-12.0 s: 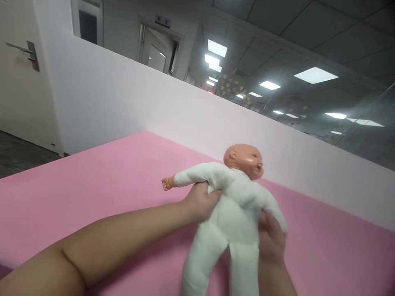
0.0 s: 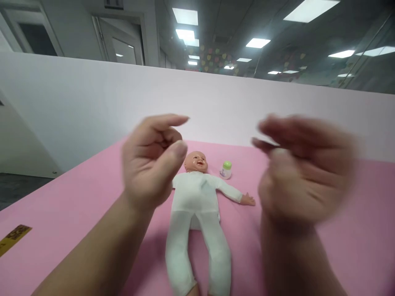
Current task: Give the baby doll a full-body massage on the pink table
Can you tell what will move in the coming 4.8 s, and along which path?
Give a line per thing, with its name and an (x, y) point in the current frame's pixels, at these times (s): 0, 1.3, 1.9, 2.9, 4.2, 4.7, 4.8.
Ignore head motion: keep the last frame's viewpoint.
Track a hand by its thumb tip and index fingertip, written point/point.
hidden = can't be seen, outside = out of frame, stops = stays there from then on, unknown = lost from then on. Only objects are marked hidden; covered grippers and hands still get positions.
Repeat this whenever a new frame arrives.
baby doll in white bodysuit: (196, 197) (195, 204) (196, 205) (196, 207) stops
left hand: (184, 152)/(184, 132) (194, 161)/(190, 159) (195, 164)/(194, 160) (194, 162)/(193, 159) (197, 165)/(192, 160) (191, 163)/(192, 159) (192, 162)/(192, 159)

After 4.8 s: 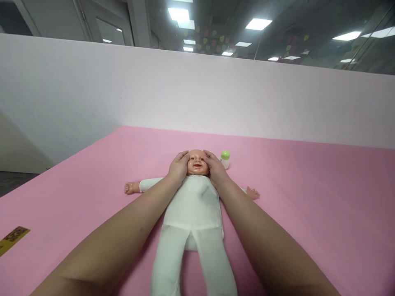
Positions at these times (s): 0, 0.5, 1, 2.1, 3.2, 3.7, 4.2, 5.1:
baby doll in white bodysuit: (194, 205) (194, 206) (195, 204) (196, 202) (197, 202) (196, 202) (196, 201) (195, 196)
left hand: (190, 155)/(189, 152) (195, 157)/(190, 153) (189, 156)/(190, 152) (190, 155)/(191, 152) (192, 154)/(191, 152) (195, 155)/(190, 153) (198, 161)/(189, 150) (196, 162)/(188, 149)
right hand: (204, 157)/(205, 151) (200, 155)/(204, 152) (206, 157)/(205, 151) (205, 156)/(205, 151) (205, 157)/(205, 150) (201, 155)/(203, 151) (199, 167)/(207, 149) (197, 166)/(208, 148)

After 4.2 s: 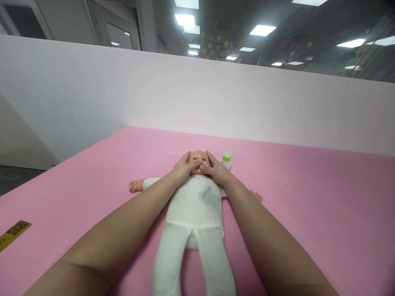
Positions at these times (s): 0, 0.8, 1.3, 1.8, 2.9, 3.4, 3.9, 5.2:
baby doll in white bodysuit: (196, 202) (196, 197) (195, 195) stops
right hand: (200, 169)/(209, 151) (198, 167)/(210, 150) (204, 164)/(209, 151) (205, 160)/(207, 151) (207, 159)/(207, 151) (198, 166)/(207, 152) (207, 159)/(206, 152) (208, 159)/(206, 152)

